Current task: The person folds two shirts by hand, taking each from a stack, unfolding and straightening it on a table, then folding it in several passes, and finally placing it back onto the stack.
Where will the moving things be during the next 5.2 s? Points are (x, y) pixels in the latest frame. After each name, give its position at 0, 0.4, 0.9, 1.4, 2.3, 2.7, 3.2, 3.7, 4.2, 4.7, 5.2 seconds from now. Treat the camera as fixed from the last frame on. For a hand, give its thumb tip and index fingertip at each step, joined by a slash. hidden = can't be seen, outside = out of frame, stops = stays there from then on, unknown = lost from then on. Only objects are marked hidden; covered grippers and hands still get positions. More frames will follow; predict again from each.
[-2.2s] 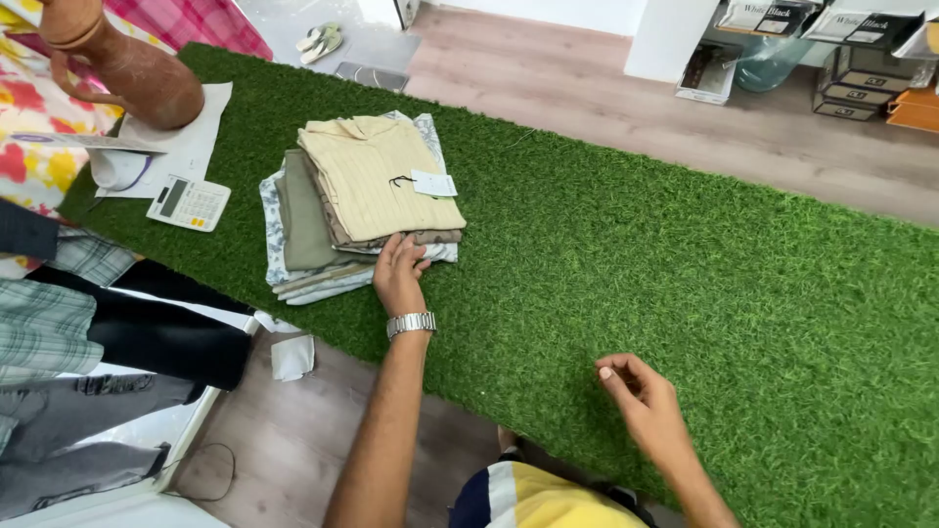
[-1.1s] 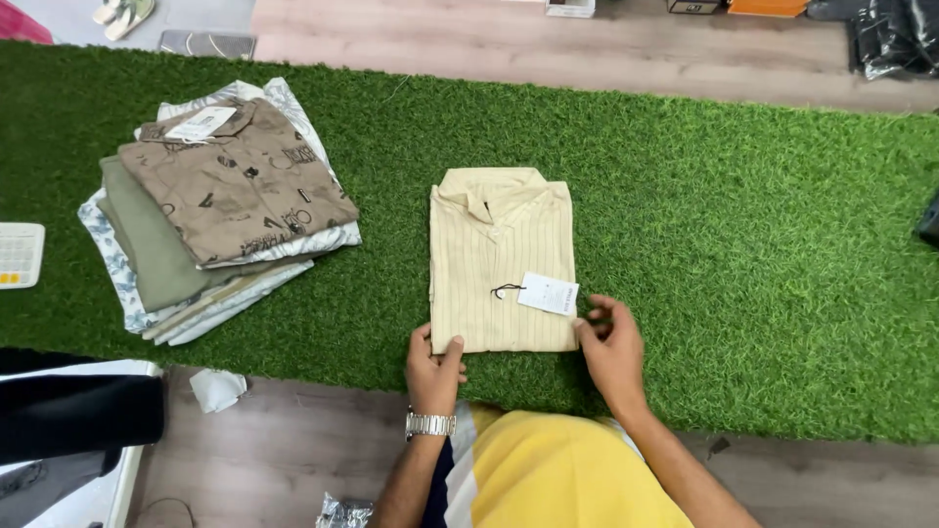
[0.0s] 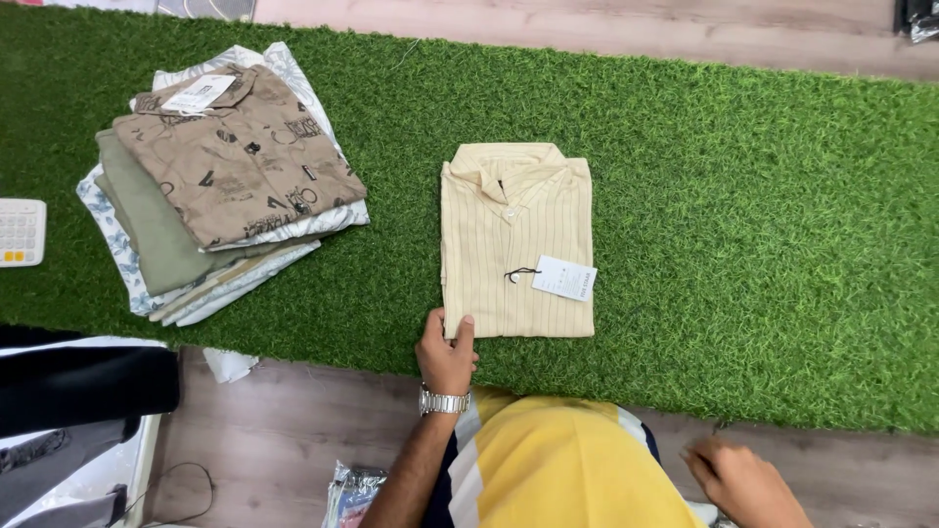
cream pinstriped shirt: (518, 245) (519, 252) (567, 243) (533, 277) (591, 278) (582, 275) (648, 277) (607, 279) (605, 273) (603, 276) (618, 276)
left hand: (468, 318)/(460, 316) (484, 315)/(479, 301) (388, 254)/(390, 231) (443, 281)/(457, 279) (407, 272)/(424, 263) (394, 269)/(409, 259) (373, 258)/(379, 254) (539, 249)/(511, 216) (542, 234)/(528, 232) stops
right hand: (691, 457)/(695, 455) (657, 427)/(674, 387) (632, 278)/(634, 248) (594, 299)/(594, 286) (842, 313)/(862, 301) (645, 277)/(683, 250) (921, 295)/outside (818, 287)/(850, 293) (810, 281)/(844, 259) (819, 276)/(822, 264) (865, 259)/(865, 253)

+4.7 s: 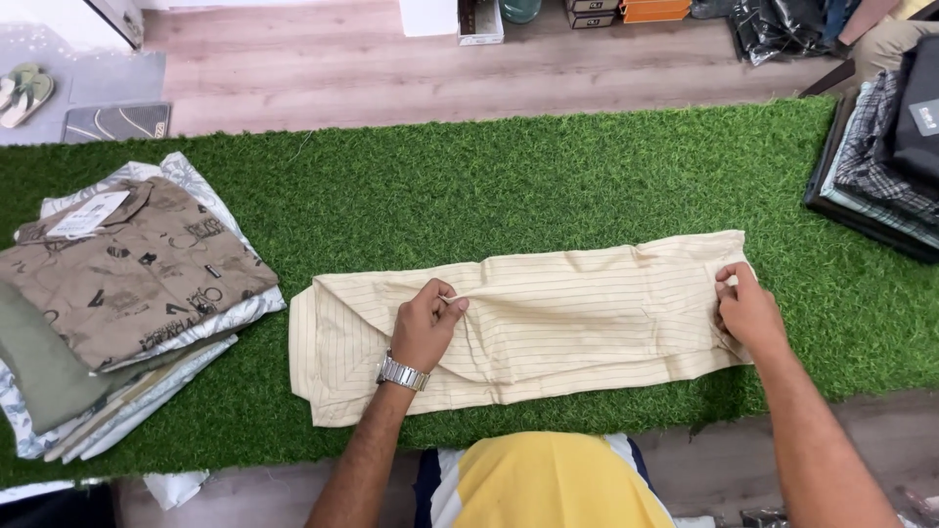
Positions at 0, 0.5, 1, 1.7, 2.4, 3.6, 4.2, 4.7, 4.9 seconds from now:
cream pinstriped shirt: (531, 326) (540, 325) (535, 275) (527, 273) (528, 290) (536, 312) (535, 312) (558, 311) (566, 312)
left hand: (465, 300)/(452, 302) (461, 296)/(451, 296) (443, 175)/(396, 113) (450, 342)/(463, 320) (401, 433)/(392, 410) (381, 503)/(372, 477) (389, 493)/(386, 497) (372, 459)/(375, 456) (374, 460)/(378, 457)
right hand: (719, 290)/(720, 279) (743, 273)/(742, 267) (552, 225)/(542, 201) (700, 287)/(696, 267) (692, 344)/(693, 318) (743, 415)/(744, 385) (721, 380)/(733, 385) (755, 375)/(777, 369) (788, 360)/(804, 350)

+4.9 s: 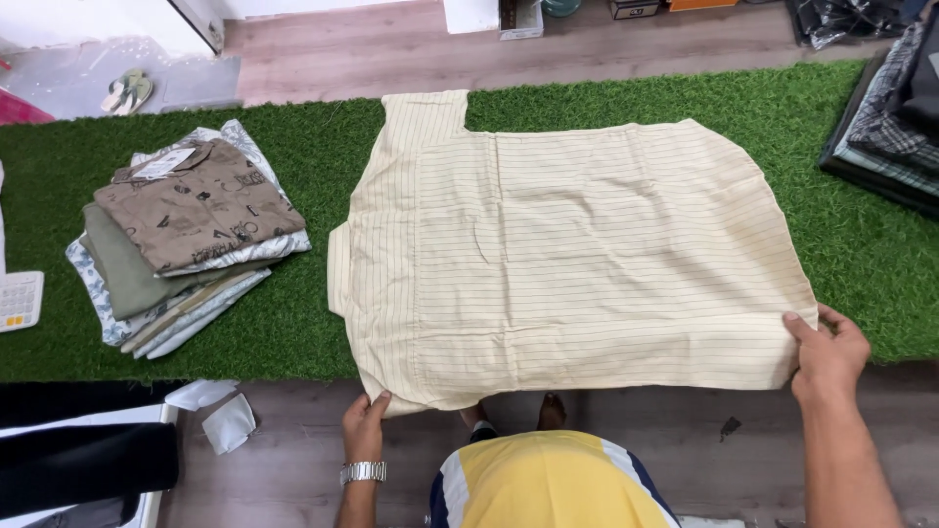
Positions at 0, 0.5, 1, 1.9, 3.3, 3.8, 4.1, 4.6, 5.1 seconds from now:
cream pinstriped shirt: (566, 264) (567, 256) (558, 264) (561, 256) (560, 247) (566, 241) (557, 244) (559, 243) (549, 242)
left hand: (385, 391)/(390, 391) (375, 369)/(375, 383) (432, 259)/(413, 224) (429, 241)/(402, 206) (382, 336)/(363, 365) (420, 348)/(425, 346) (402, 293)/(402, 279) (419, 287)/(426, 272) (409, 279)/(420, 267)
right hand: (795, 316)/(815, 309) (777, 291)/(802, 281) (484, 267)/(500, 228) (701, 162)/(745, 140) (808, 307)/(792, 310) (677, 322)/(656, 334) (486, 386)/(482, 367) (550, 417)/(556, 415) (618, 389)/(614, 392)

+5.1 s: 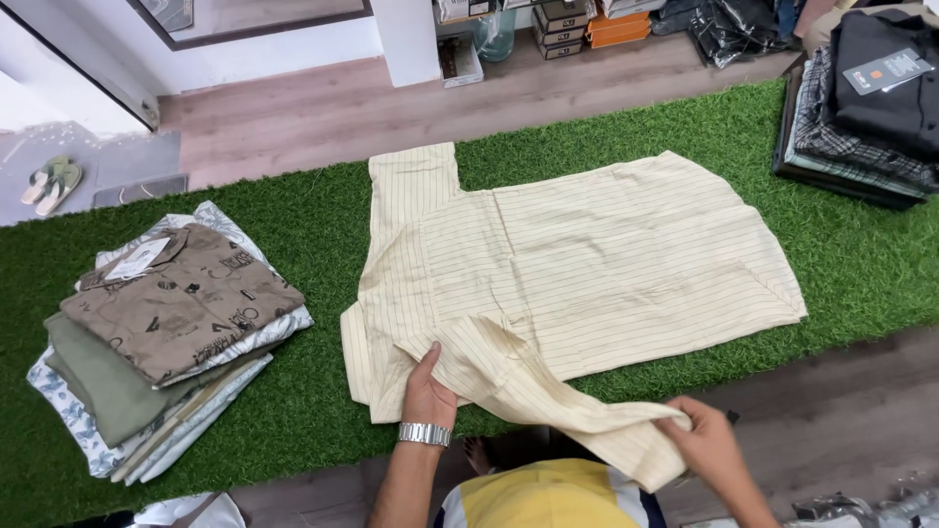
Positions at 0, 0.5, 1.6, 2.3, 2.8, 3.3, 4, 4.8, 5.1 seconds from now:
cream pinstriped shirt: (565, 283) (573, 285) (580, 281) (590, 281) (585, 280) (586, 275) (591, 293) (590, 309) (588, 315)
left hand: (436, 345)/(440, 329) (451, 347)/(460, 342) (440, 355)/(441, 353) (515, 336)/(498, 309) (520, 324)/(504, 286) (433, 206)/(384, 188) (417, 310)/(412, 313) (501, 316)/(472, 292) (497, 324)/(471, 297)
right hand: (657, 418)/(652, 420) (682, 273)/(698, 229) (779, 258)/(788, 251) (567, 317)/(571, 284) (671, 267)/(699, 235) (644, 177)/(662, 143) (739, 249)/(734, 248) (633, 276)/(635, 264) (623, 282)/(628, 280)

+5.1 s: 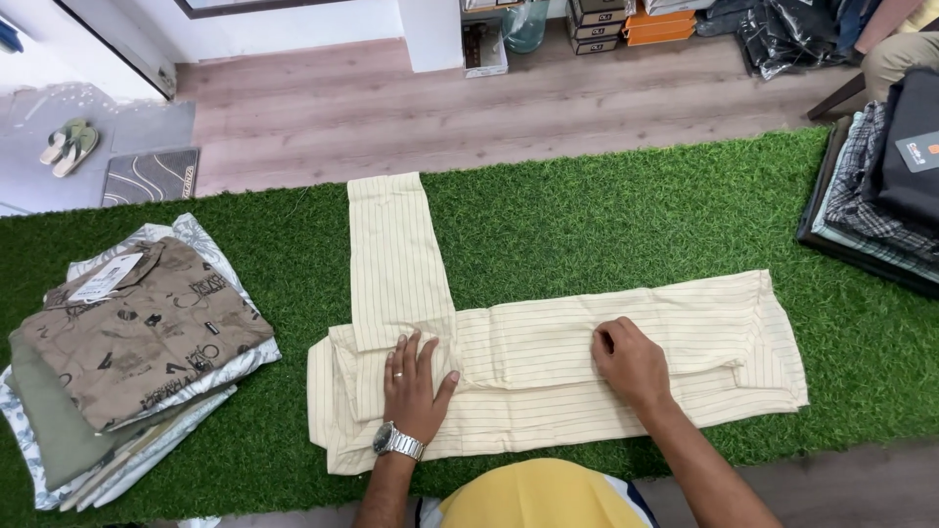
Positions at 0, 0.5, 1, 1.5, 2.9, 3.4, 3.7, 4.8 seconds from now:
left hand: (456, 374)/(433, 340) (452, 371)/(431, 337) (441, 336)/(398, 308) (410, 308)/(337, 294) (453, 348)/(451, 325) (443, 351)/(440, 324) (455, 394)/(438, 355) (480, 376)/(444, 337)
right hand: (598, 341)/(605, 337) (679, 506)/(693, 509) (518, 353)/(530, 302) (715, 302)/(760, 276) (760, 331)/(749, 322) (788, 343)/(790, 339) (818, 361)/(835, 362) (736, 314)/(799, 304)

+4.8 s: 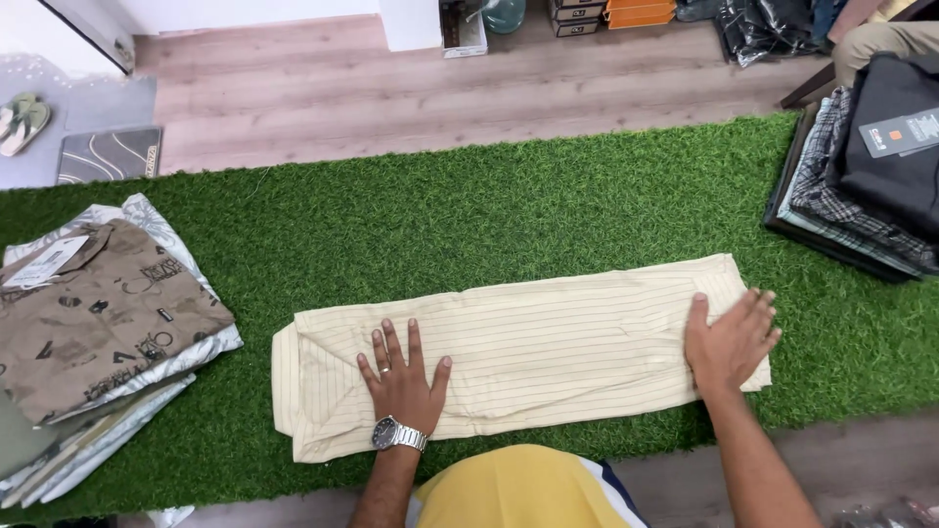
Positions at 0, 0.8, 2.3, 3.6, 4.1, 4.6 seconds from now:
cream pinstriped shirt: (519, 356) (460, 368) (518, 361) (467, 351) stops
left hand: (446, 360)/(410, 322) (511, 335)/(543, 344) (546, 384)/(538, 337) (431, 354)/(398, 313) stops
right hand: (697, 297)/(755, 287) (551, 366)/(556, 329) (662, 331)/(681, 327) (510, 347)/(510, 327) (513, 373)/(514, 371) (617, 453)/(628, 456)

